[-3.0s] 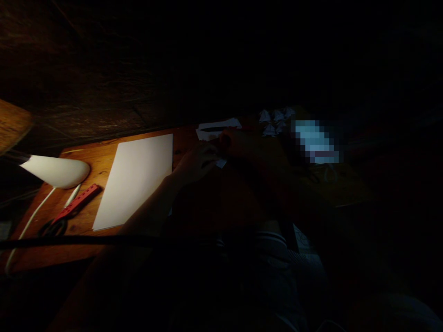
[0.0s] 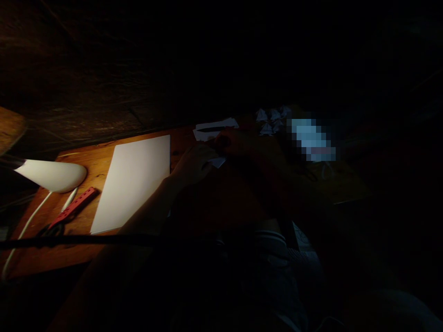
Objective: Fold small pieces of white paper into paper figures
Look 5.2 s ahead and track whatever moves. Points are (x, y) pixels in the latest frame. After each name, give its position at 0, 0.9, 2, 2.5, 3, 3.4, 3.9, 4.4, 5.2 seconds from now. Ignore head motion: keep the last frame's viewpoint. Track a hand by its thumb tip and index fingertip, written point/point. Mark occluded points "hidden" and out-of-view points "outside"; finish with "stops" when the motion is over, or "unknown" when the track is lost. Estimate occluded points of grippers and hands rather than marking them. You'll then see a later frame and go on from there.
right hand: (221, 151)/(214, 145) (220, 151)/(213, 145) (224, 151)/(213, 145) (216, 143)/(217, 147) (220, 153)/(216, 151) stops

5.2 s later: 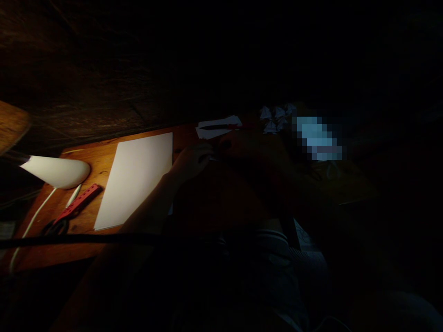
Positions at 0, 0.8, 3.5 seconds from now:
right hand: (220, 153)/(216, 151) (221, 153)/(217, 154) (232, 153)/(220, 157)

